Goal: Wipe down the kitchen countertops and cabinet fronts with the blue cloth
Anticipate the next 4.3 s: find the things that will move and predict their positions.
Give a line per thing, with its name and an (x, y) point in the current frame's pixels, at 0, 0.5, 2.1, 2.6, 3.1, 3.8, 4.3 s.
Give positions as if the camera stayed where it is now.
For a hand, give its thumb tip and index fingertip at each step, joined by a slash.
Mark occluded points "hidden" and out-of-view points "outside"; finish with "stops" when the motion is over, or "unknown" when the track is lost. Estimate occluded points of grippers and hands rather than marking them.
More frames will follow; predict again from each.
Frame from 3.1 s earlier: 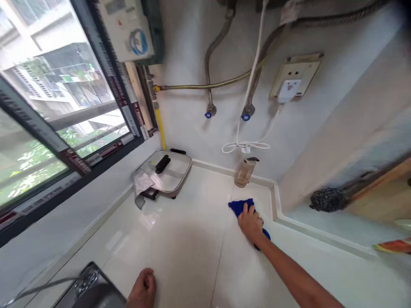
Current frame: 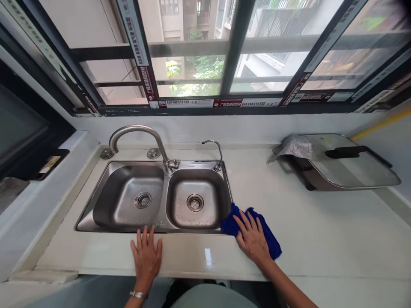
blue cloth: (251, 230) (217, 254) (146, 246) (238, 245) (330, 299) outside outside
left hand: (157, 240)/(152, 228) (126, 275)/(137, 270) unknown
right hand: (241, 232)/(234, 215) (207, 257)/(205, 238) (129, 271)/(124, 252) (226, 256)/(220, 235) (309, 296)/(307, 268) outside unknown

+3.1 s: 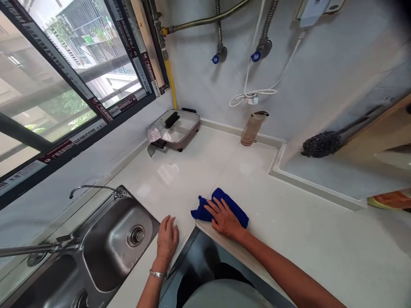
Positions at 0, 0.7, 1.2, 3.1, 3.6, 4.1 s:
blue cloth: (221, 210) outside (408, 307) (256, 179) (263, 155) (259, 157)
left hand: (175, 227)/(175, 218) (182, 192)/(178, 183) (184, 192)/(179, 183) unknown
right hand: (216, 220)/(204, 207) (332, 304)/(337, 280) (372, 273)/outside (241, 178)/(247, 166) (253, 152)/(263, 146) (250, 157)/(260, 150)

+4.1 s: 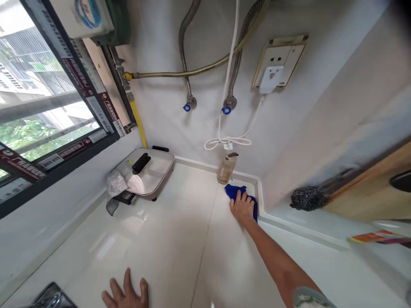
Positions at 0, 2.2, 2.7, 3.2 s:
blue cloth: (243, 199) (193, 175) (187, 176) (179, 187)
right hand: (234, 200)/(241, 191) (186, 176)/(190, 169) (179, 178)/(183, 170) (166, 191)/(169, 182)

